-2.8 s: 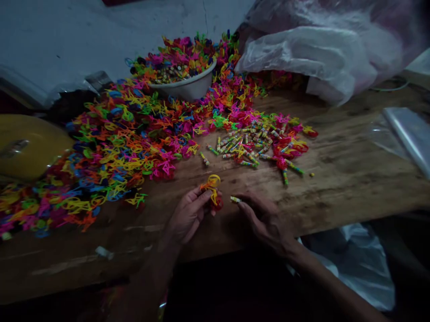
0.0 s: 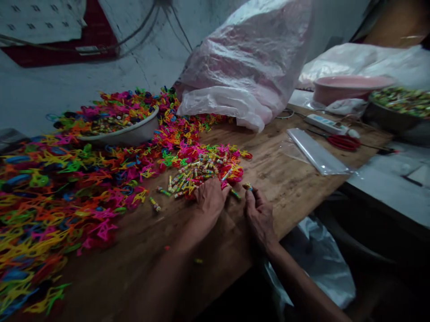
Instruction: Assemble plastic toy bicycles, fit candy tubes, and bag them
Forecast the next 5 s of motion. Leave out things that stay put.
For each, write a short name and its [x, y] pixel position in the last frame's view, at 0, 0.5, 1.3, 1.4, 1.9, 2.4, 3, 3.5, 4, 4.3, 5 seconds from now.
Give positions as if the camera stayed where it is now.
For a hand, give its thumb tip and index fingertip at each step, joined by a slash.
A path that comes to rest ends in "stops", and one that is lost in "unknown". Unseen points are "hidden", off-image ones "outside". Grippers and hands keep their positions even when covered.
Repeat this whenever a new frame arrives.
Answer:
pink toy bicycle with candy tube: hidden [190, 201] [154, 242] [149, 247] stops
yellow toy bicycle with pink and orange wheels: hidden [194, 216] [194, 216] [194, 216] [194, 216] [188, 198] [91, 283] [172, 241] [190, 259] [176, 271] [197, 255]
orange toy bicycle with pink wheels: hidden [219, 222] [221, 223] [221, 223] [220, 215] [222, 209] [218, 213] stops
patterned candy tube: [247, 187] [229, 188] [196, 166] [189, 184] hidden hidden hidden [208, 220] [219, 228] [223, 230] [214, 243]
left hand: [228, 188]/[221, 189] [194, 201]/[188, 204] [160, 245]/[152, 240] [158, 247]/[149, 241] [177, 226]/[178, 211] [190, 200]/[192, 192] [145, 230]/[147, 220] [194, 229]/[199, 225] [211, 252]/[213, 248] [200, 247]/[200, 247] [207, 251]/[214, 249]
right hand: [249, 192]/[242, 189] [232, 197]/[230, 199] [192, 172]/[195, 173] [184, 191]/[190, 194] [227, 227]/[222, 221] [231, 213]/[232, 211] [170, 271]/[159, 258] [210, 220]/[204, 216] [211, 243]/[218, 248] [211, 246]/[216, 255] [219, 246]/[215, 241]

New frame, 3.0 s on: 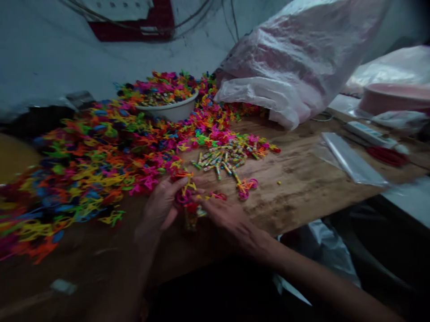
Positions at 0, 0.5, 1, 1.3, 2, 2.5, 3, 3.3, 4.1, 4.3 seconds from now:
yellow toy bicycle with pink and orange wheels: [183, 187] [224, 185] [233, 204] [230, 202] [242, 199] [243, 214] [252, 211] [242, 213] [203, 192] hidden
patterned candy tube: hidden [243, 185] [254, 192] [256, 196] [245, 205] [245, 216] [250, 217] hidden hidden hidden
left hand: [194, 180]/[194, 174] [230, 190]/[233, 190] [239, 212]/[240, 212] [235, 203]/[232, 205] [239, 209]/[244, 210] [241, 220]/[246, 217] [250, 218]/[252, 222] [242, 223]/[241, 229] [202, 188]/[201, 190] [239, 176]/[234, 182]
right hand: [207, 216]/[198, 205] [247, 185]/[240, 182] [247, 200]/[250, 207] [245, 204]/[246, 213] [250, 207]/[245, 204] [251, 215]/[246, 214] [256, 215]/[257, 220] [244, 220]/[246, 226] [244, 182]/[235, 176] [250, 164]/[244, 164]

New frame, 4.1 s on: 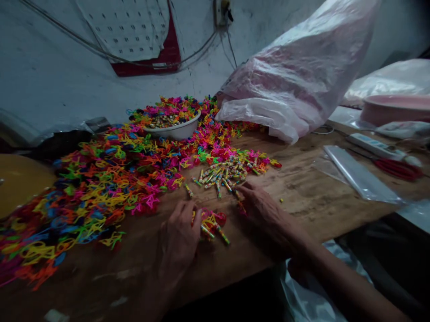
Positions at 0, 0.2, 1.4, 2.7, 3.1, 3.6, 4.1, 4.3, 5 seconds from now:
orange toy bicycle with pink wheels: [241, 206] [245, 203] [237, 207] [252, 213] [257, 214] [262, 218] [260, 216] [257, 216] [239, 219]
left hand: [200, 209]/[200, 210] [238, 195]/[234, 201] [237, 212]/[240, 215] [253, 216]/[257, 215] [258, 216]/[259, 214] [265, 222]/[267, 220] [263, 219]/[263, 221] [267, 227]/[264, 220] [241, 231]/[234, 223]
right hand: [244, 201]/[235, 195] [249, 182]/[244, 182] [250, 218]/[246, 210] [264, 228]/[256, 217] [268, 229]/[261, 218] [275, 232]/[271, 229] [271, 230]/[266, 229] [273, 227]/[265, 223] [248, 234]/[245, 232]

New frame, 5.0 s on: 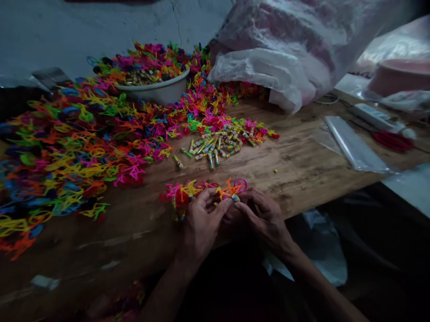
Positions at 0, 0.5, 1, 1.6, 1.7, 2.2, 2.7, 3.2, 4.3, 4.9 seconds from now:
orange toy bicycle with pink wheels: [232, 190] [233, 191] [219, 192] [219, 192] [219, 192] [219, 192] [219, 192] [219, 192] hidden hidden
yellow toy bicycle with pink wheels: hidden hidden hidden hidden hidden hidden hidden [177, 159] [219, 187] [232, 190]
patterned candy tube: hidden hidden hidden hidden hidden [236, 145] [237, 154] [205, 159] [232, 189] [238, 203]
left hand: [233, 201]/[226, 194] [228, 200]/[219, 188] [161, 159]/[165, 161] [177, 161]/[180, 161] [180, 156]/[181, 155] [170, 152]/[170, 150] [152, 142]/[155, 147] [172, 150]/[175, 155] [225, 180]/[224, 180] [205, 177]/[207, 181]
right hand: [240, 204]/[238, 202] [246, 204]/[239, 196] [240, 178]/[236, 181] [196, 154]/[195, 155] [196, 147]/[194, 148] [228, 155]/[235, 161] [234, 159]/[237, 166] [208, 165]/[207, 172] [238, 192]/[222, 180] [246, 200]/[240, 187]

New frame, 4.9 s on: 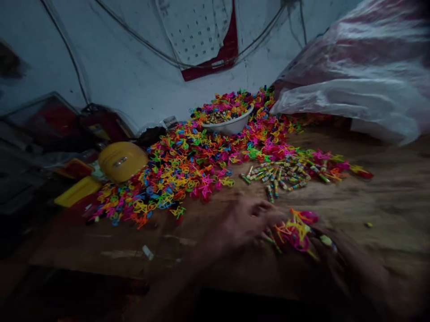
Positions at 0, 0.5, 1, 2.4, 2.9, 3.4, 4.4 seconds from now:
yellow toy bicycle with green and pink wheels: hidden [225, 180] [224, 170] [274, 215] [283, 218] [286, 225] [282, 222]
patterned candy tube: [327, 241] [339, 236] hidden [300, 214] [297, 218] [307, 233] hidden
left hand: [276, 210]/[274, 213] [224, 186]/[226, 179] [225, 174]/[225, 173] [283, 212]/[281, 206] [285, 208]/[286, 213] [276, 214]/[270, 205] [207, 189]/[196, 185]
right hand: [320, 248]/[311, 230] [329, 241]/[318, 228] unknown

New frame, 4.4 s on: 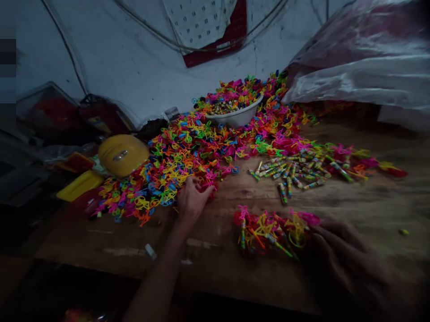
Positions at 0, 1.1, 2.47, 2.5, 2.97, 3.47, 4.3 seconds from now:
yellow toy bicycle with green and pink wheels: [300, 227] [311, 233] hidden hidden hidden hidden hidden
pink toy bicycle with red wheels: [207, 186] [213, 182] [273, 212] [272, 213] [280, 227] [278, 222] [278, 223]
green patterned candy tube: hidden [277, 177] [289, 221] [288, 220] [293, 237] hidden hidden
left hand: [213, 186]/[201, 181] [216, 186]/[220, 182] [282, 216]/[280, 207] [282, 216]/[281, 208] [287, 227]/[284, 229] unknown
right hand: [319, 244]/[310, 228] [278, 184]/[283, 187] [297, 234]/[283, 221] [299, 236]/[285, 222] [302, 257]/[292, 234] [308, 235]/[297, 228] [305, 182]/[305, 184]

